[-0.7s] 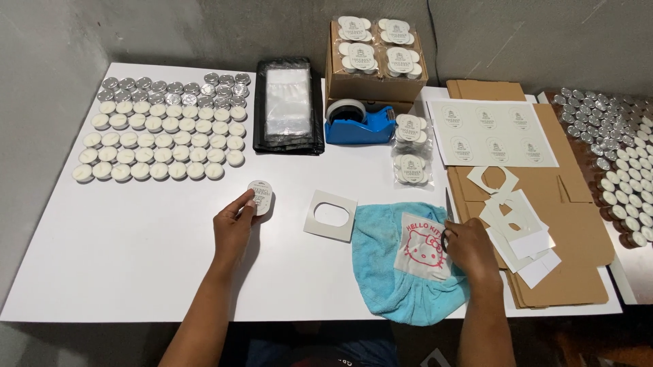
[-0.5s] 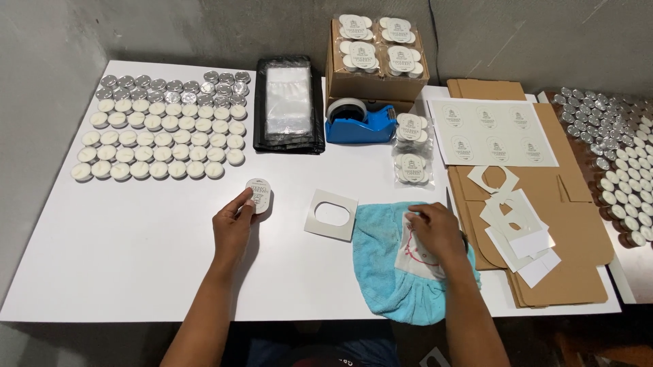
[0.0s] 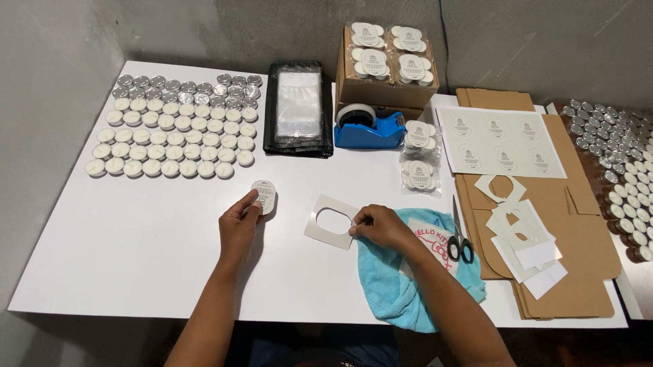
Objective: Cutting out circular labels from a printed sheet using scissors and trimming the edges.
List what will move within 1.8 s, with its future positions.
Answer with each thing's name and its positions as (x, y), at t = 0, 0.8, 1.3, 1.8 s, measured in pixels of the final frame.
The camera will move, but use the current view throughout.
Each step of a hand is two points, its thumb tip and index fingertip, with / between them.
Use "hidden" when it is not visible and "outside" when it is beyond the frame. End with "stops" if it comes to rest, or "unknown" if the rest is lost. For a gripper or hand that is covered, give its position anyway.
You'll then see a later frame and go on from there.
oval printed label: (264, 197) (267, 197) (271, 198) (279, 202)
white paper offcut with oval hole: (334, 221) (517, 202) (510, 213) (513, 219)
left hand: (258, 205)/(255, 191) (261, 205)/(260, 192) (268, 211)/(264, 192) (275, 214)/(262, 193)
right hand: (353, 232)/(355, 224) (527, 218)/(530, 218) (509, 215)/(520, 209) (351, 204)/(348, 197)

